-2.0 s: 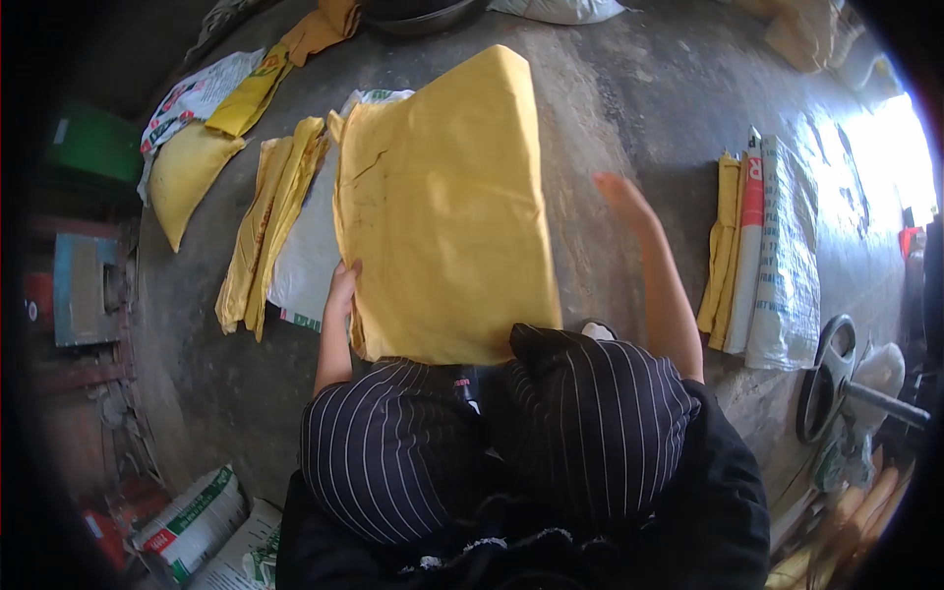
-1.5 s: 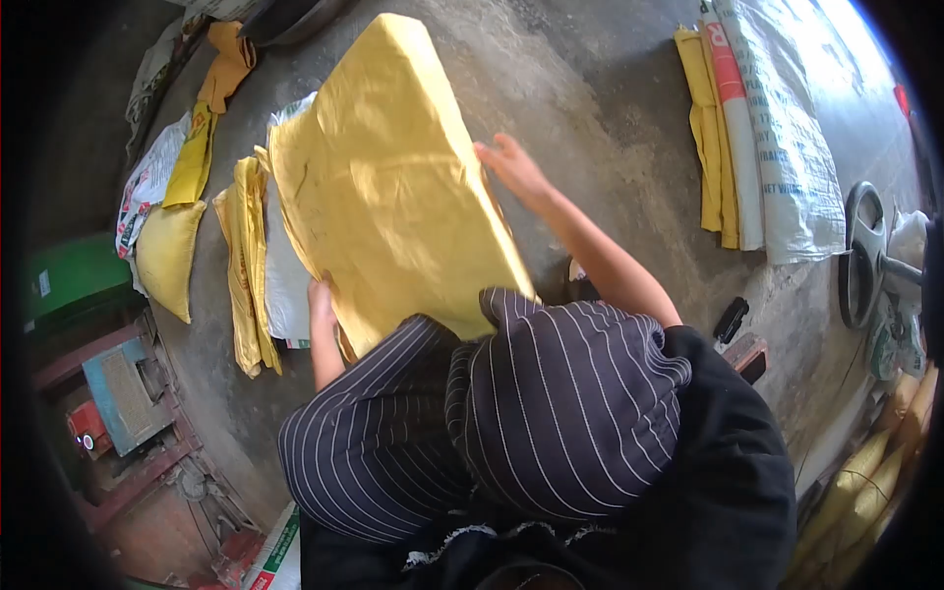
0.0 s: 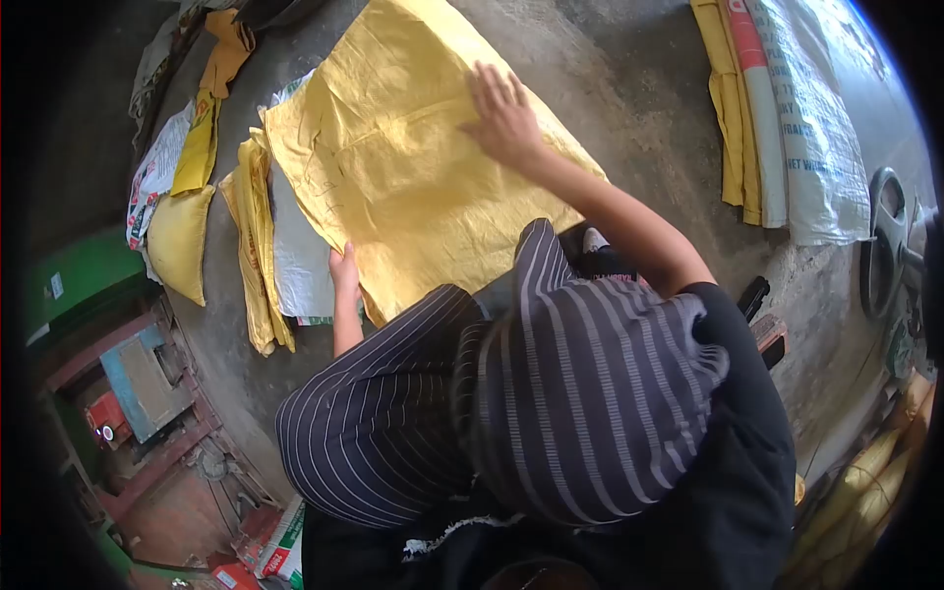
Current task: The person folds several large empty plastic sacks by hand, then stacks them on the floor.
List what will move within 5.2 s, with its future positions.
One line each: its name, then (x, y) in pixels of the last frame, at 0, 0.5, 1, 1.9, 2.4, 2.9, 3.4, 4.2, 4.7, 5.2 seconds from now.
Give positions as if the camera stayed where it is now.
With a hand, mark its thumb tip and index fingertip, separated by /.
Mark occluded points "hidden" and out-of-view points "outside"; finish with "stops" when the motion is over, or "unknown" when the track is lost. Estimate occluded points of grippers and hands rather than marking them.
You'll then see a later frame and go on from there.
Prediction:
plain yellow woven sack: (420, 155) (424, 162) (402, 165) (388, 140) (399, 165) (416, 180) (430, 196) (440, 173) (431, 182) (450, 168)
left hand: (349, 242)/(348, 235) (348, 244)/(347, 239) (322, 255)/(343, 230) (374, 255)/(362, 224) (316, 228)/(322, 227) (330, 230)/(339, 243) (356, 281)/(357, 262) (375, 258)/(377, 271) (429, 212)/(410, 183) (404, 211)/(379, 185)
right hand: (464, 123)/(476, 72) (497, 105)/(502, 67) (549, 110)/(518, 103) (541, 71)/(552, 78) (603, 125)/(600, 139) (593, 130)/(600, 139) (616, 136)/(620, 148) (581, 97)/(591, 106) (497, 106)/(489, 73) (505, 86)/(507, 59)

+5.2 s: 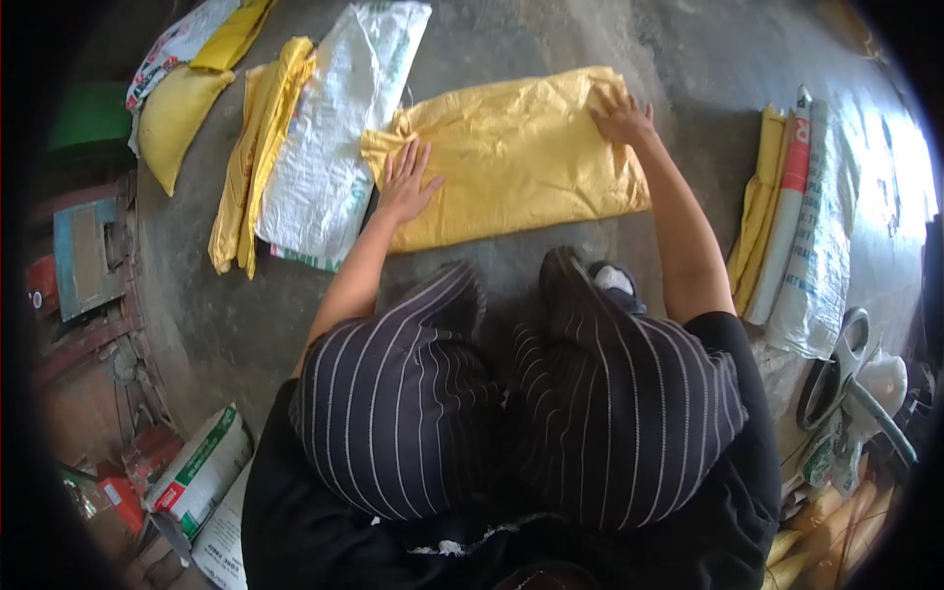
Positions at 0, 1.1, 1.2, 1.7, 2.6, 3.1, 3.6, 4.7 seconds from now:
plain yellow woven sack: (513, 159) (691, 95) (801, 110) (834, 237) (841, 252) stops
white sack with red and green print: (336, 140) (336, 140) (336, 140) (336, 140) (336, 140) (336, 140) (326, 147) (306, 80)
left hand: (440, 179)/(425, 143) (391, 225)/(362, 206) (392, 216)/(363, 197) (392, 236)/(369, 211) (387, 236)/(365, 215) (341, 233)/(308, 232) (327, 240)/(302, 252) (150, 100)/(167, 78)
right hand: (589, 109)/(599, 86) (816, 162)/(801, 155) (886, 225)/(873, 211) (820, 318)/(818, 308) (821, 329)/(808, 330) (791, 279)/(803, 294) (640, 213)/(646, 203) (453, 170)/(485, 105)

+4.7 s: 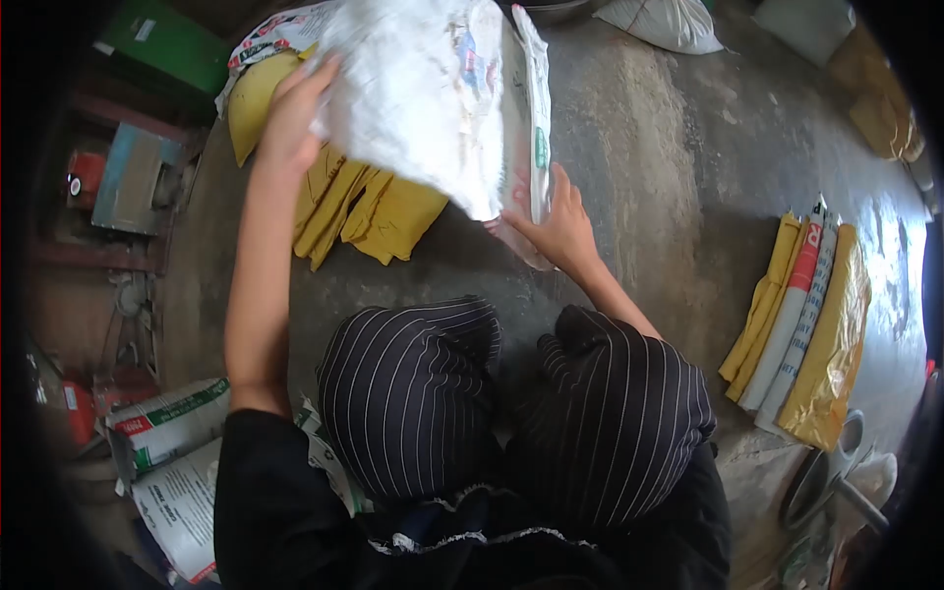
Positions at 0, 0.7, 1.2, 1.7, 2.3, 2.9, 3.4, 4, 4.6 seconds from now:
white sack with red and green print: (435, 111) (515, 201) (510, 204) (505, 198) (471, 184) (572, 176) (576, 196) (570, 193) (579, 206)
left hand: (333, 64)/(345, 55) (355, 263)/(362, 268) (351, 231)/(354, 234) (334, 223)/(331, 215) (305, 121)/(287, 107) (655, 236)/(648, 211) (580, 231)/(583, 191) (486, 203)/(461, 190) (473, 217)/(458, 193)
right hand: (525, 215)/(559, 173) (645, 263)/(662, 251) (608, 254)/(617, 246) (671, 231)/(673, 229) (655, 256)/(659, 256) (644, 257)/(640, 253) (681, 242)/(655, 233) (635, 236)/(639, 236) (659, 252)/(670, 250)

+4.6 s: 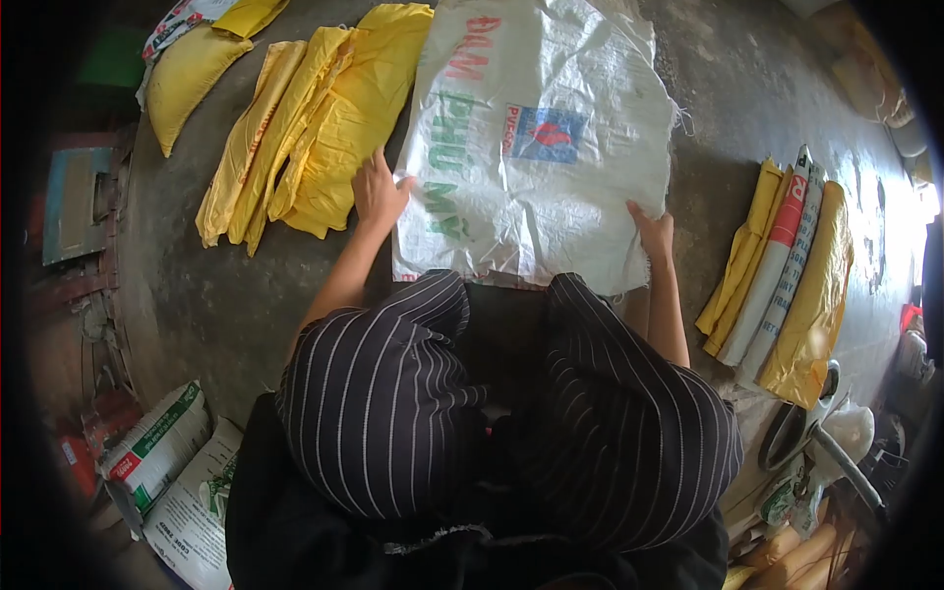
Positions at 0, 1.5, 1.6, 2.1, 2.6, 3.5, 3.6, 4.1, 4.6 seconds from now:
white sack with red and green print: (534, 147) (533, 138) (537, 103) (536, 133) (532, 148) (519, 173) (514, 174) (518, 171) (876, 246)
left hand: (410, 175)/(390, 150) (401, 142)/(404, 144) (391, 126)/(386, 142) (386, 117)/(380, 134) (399, 146)/(391, 159) (406, 166)/(384, 185) (403, 167)/(379, 186) (384, 172)/(377, 192) (383, 196)/(388, 210)
right hand: (632, 202)/(642, 198) (637, 182)/(631, 168) (643, 163)/(645, 152) (653, 203)/(653, 211) (638, 203)/(642, 214) (613, 212)/(628, 211) (609, 211)/(629, 213) (632, 209)/(639, 190) (868, 357)/(867, 341)

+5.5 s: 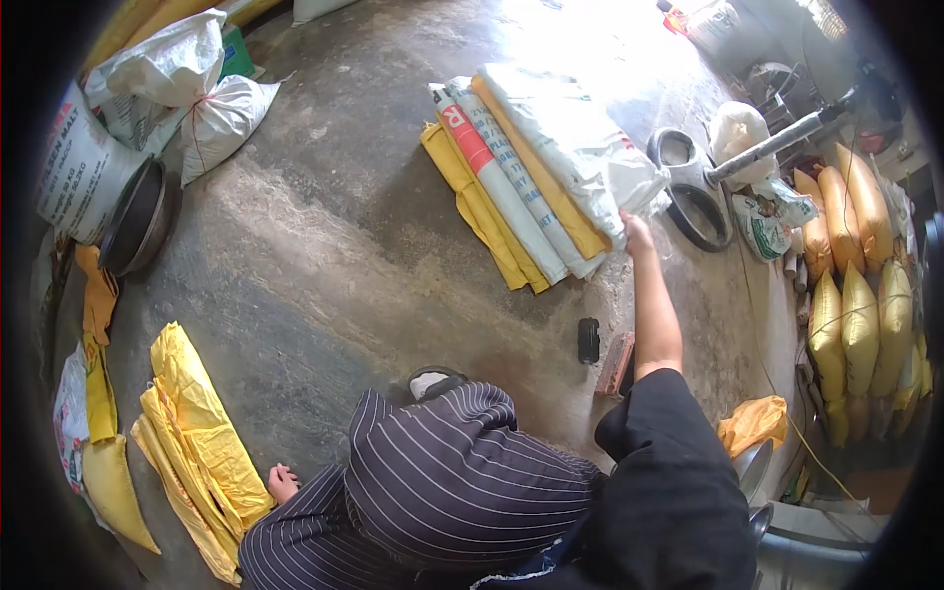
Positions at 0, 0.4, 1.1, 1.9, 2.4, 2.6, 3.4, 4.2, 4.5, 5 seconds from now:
yellow sack with black URAE lettering: (207, 428) (207, 428) (198, 443) (236, 391) (234, 374) (280, 339) (273, 349) (265, 370) (261, 365) (239, 382)
left hand: (278, 462)/(286, 468) (273, 478)/(270, 482) (250, 472)/(244, 477) (281, 447)/(275, 436) (286, 432)/(254, 451) (294, 428)/(252, 436) (244, 474)/(219, 460) (224, 475)/(223, 477) (226, 519)/(223, 521) (238, 482)/(230, 489)
right hand: (622, 204)/(619, 210) (628, 204)/(674, 214) (377, 311)/(371, 305) (298, 406)/(282, 387) (275, 319)/(268, 324) (352, 279)/(346, 286) (412, 277)/(412, 285) (424, 285)/(428, 291) stops

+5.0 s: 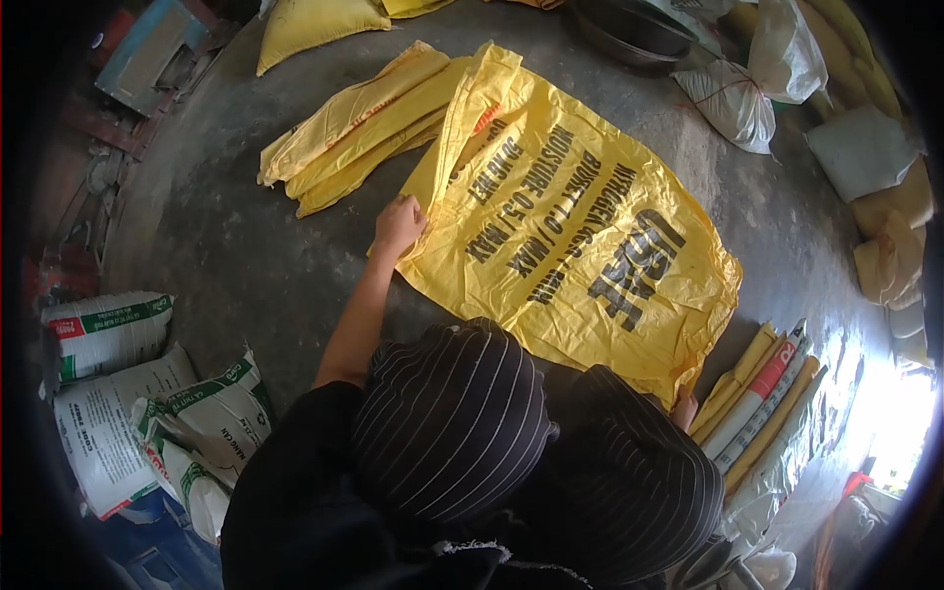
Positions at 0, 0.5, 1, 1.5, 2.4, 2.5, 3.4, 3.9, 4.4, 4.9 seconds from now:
yellow sack with black URAE lettering: (561, 221) (558, 220) (531, 222) (526, 221) (552, 245) (551, 245) (615, 253) (614, 263) (600, 254) (599, 258)
left hand: (430, 222)/(415, 210) (387, 198)/(383, 192) (318, 201)/(316, 204) (380, 158)/(367, 150) (346, 165)/(353, 158) (348, 146)/(357, 141) (689, 327)/(704, 290) (626, 295)/(638, 261) (505, 267)/(511, 235) (474, 223)/(502, 213)
right hand: (682, 387)/(676, 390) (682, 389)/(677, 389) (691, 384)/(690, 391) (654, 341)/(676, 323) (683, 362)/(709, 368) (681, 378)/(699, 393) (631, 359)/(633, 359) (660, 375)/(674, 374) (619, 337)/(638, 316) (659, 338)/(658, 311)

